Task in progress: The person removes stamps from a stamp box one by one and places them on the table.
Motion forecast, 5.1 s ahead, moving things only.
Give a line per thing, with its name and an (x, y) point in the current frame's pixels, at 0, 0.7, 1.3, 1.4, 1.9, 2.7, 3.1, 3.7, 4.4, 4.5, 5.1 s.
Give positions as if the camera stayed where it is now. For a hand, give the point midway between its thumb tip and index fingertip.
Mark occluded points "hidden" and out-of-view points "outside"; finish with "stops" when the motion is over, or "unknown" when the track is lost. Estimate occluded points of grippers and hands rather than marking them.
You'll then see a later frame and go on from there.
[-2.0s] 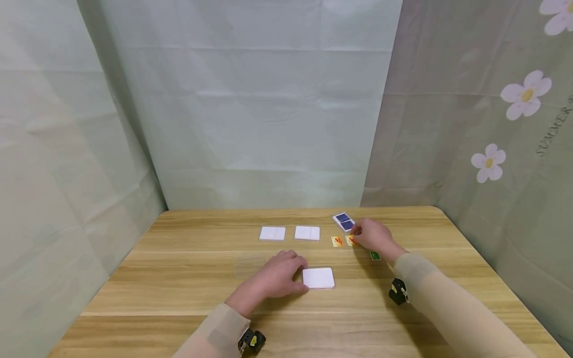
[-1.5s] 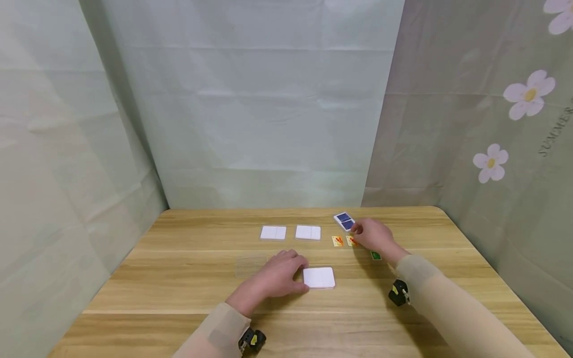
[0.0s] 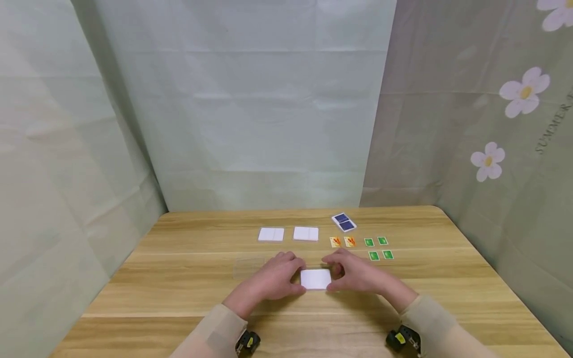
clear plastic lid: (249, 266) (249, 266) (249, 266) (249, 266) (249, 266) (249, 266) (249, 266) (249, 266) (252, 268) (253, 268) (268, 267)
left hand: (296, 282) (295, 282) (291, 276) (288, 273) (268, 266) (241, 268) (237, 266) (235, 271) (234, 276) (235, 276) (254, 272)

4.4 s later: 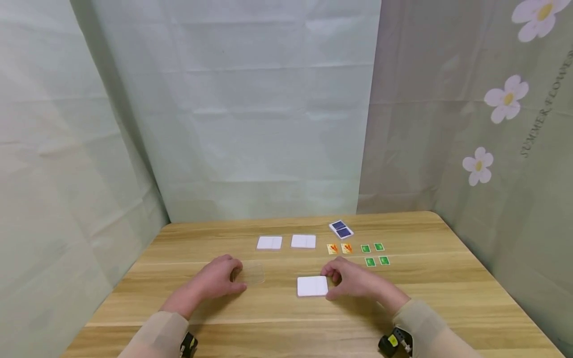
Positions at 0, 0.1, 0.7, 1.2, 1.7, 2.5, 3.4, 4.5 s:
clear plastic lid: (250, 274) (251, 274) (265, 273) (287, 272) (301, 278) (310, 282) stops
left hand: (233, 282) (234, 283) (252, 279) (273, 279) (287, 283) (296, 288) stops

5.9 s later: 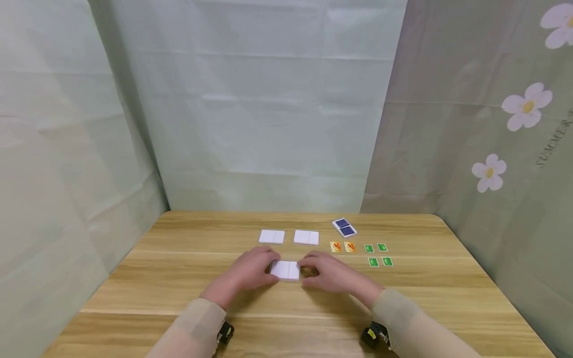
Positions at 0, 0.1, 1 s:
white stamp box base: hidden (281, 269) (265, 262)
clear plastic lid: hidden (281, 268) (265, 260)

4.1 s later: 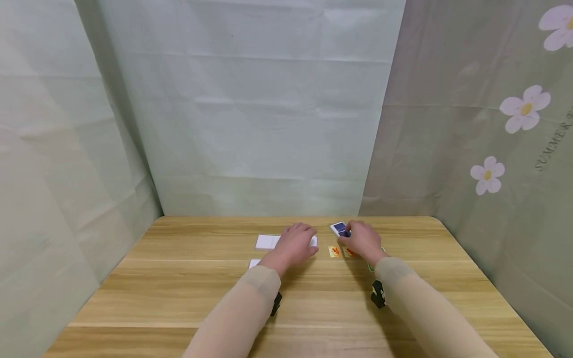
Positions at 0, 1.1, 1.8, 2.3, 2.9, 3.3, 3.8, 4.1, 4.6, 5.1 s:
white box with blue stamps: (342, 231) (340, 231) (328, 255) (321, 280) (318, 292) stops
clear plastic lid: (342, 230) (340, 230) (328, 254) (321, 278) (318, 290) stops
left hand: (308, 240) (306, 239) (305, 255) (300, 279) (300, 294) stops
right hand: (333, 237) (333, 237) (324, 262) (319, 286) (316, 297) stops

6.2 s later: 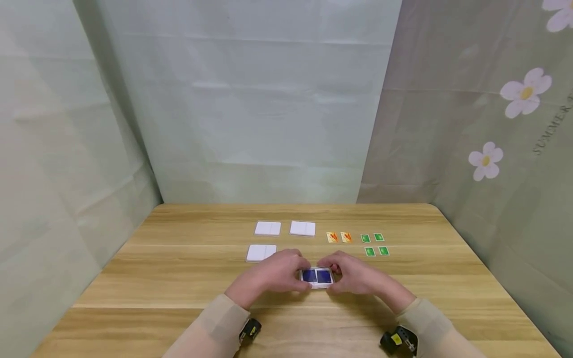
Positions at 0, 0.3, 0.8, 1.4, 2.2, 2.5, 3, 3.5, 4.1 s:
clear plastic lid: (317, 275) (317, 276) (318, 275) (317, 275) (304, 262) (300, 255) stops
left hand: (297, 284) (298, 283) (300, 282) (300, 282) (287, 263) (285, 254) (287, 250) stops

